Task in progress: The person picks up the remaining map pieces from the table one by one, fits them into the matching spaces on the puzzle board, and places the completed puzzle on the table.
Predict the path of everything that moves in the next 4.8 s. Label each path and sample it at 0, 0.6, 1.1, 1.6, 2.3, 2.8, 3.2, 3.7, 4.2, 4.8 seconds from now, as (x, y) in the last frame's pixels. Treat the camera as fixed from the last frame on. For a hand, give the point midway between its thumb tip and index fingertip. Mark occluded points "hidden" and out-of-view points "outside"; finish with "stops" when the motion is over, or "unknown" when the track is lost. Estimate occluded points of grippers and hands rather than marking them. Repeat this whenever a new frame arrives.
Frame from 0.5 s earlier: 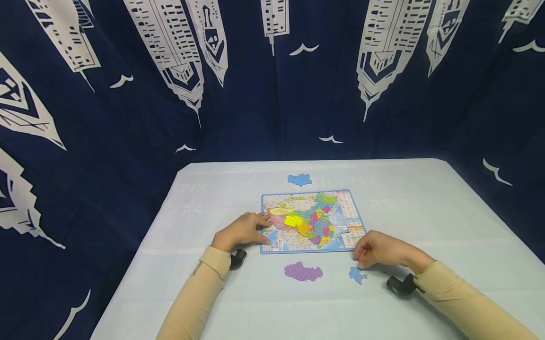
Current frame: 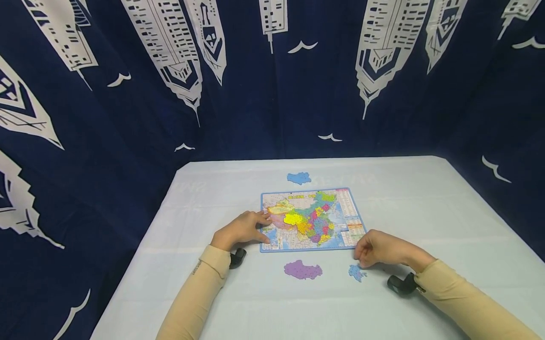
small light blue puzzle piece: (357, 273) (357, 273) (355, 273) (354, 272) (353, 272) (354, 274) (354, 275) (351, 275) (348, 272) (343, 267)
right hand: (363, 264) (364, 268) (364, 270) (365, 271) (365, 271) (366, 272) (367, 274) (366, 272) (360, 268) (348, 258)

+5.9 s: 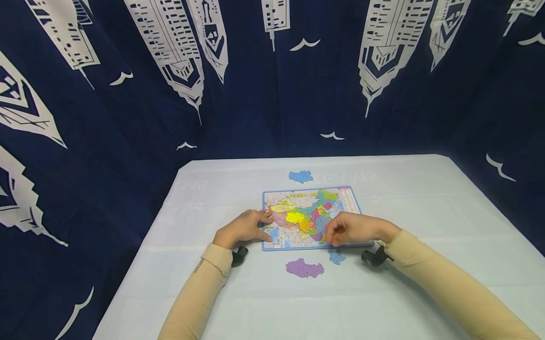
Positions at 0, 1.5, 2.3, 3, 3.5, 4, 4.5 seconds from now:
small light blue puzzle piece: (336, 257) (333, 259) (333, 259) (327, 253) (319, 245) (310, 234) (305, 234)
right hand: (338, 246) (343, 262) (342, 258) (336, 250) (326, 238) (318, 229) (313, 228)

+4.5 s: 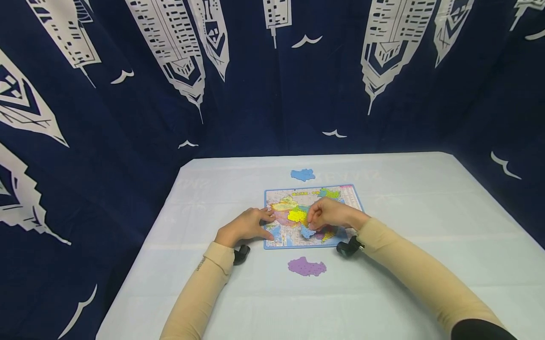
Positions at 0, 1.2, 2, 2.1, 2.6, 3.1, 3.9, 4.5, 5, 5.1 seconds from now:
right hand: (316, 227) (315, 228) (314, 228) (314, 228) (315, 228) (315, 228) (315, 228) (315, 228) (322, 223) (326, 219)

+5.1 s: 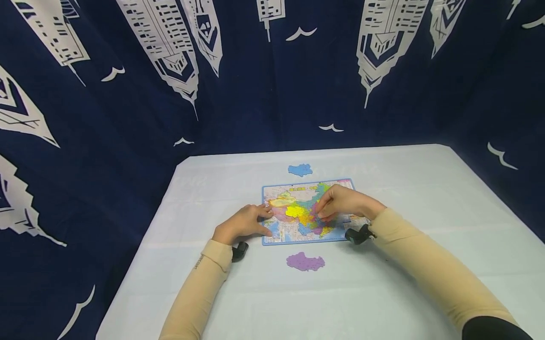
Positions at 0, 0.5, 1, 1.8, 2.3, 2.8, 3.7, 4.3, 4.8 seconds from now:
small pink puzzle piece: hidden (377, 225) (377, 225) (376, 225) (376, 226) (376, 224) (371, 216) (353, 211) (344, 207)
right hand: (324, 215) (359, 204) (382, 216) (382, 225) (382, 227) (384, 226) (380, 217) (363, 210) (353, 206)

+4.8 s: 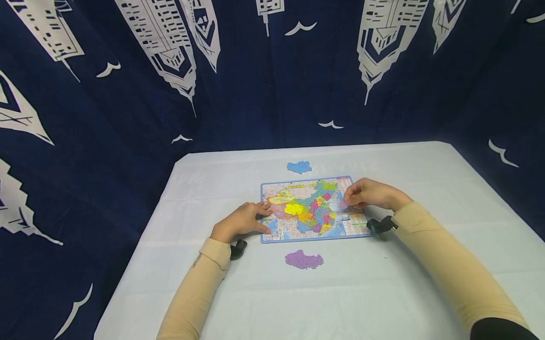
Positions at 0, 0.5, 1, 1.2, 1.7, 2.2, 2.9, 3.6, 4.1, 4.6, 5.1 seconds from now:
small pink puzzle piece: (343, 205) (336, 203) (328, 202) stops
right hand: (352, 204) (344, 201) (335, 200) (332, 200) (331, 202) (330, 202) (331, 202) (331, 202) (332, 202) (342, 201) (370, 219)

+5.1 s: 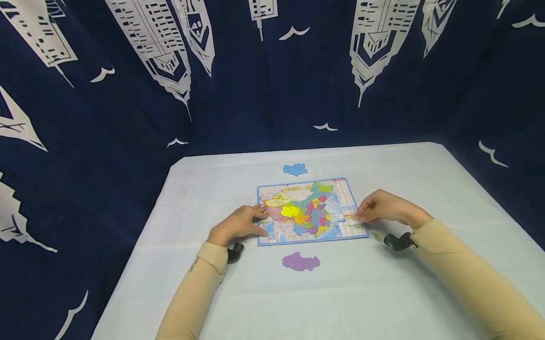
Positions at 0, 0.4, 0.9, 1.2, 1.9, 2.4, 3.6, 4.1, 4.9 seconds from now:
small yellow-green puzzle piece: (377, 237) (377, 237) (377, 236) (376, 235) (372, 227) (350, 215) (329, 209) stops
right hand: (365, 220) (380, 233) (383, 237) (383, 238) (375, 224) (354, 211) (332, 206) stops

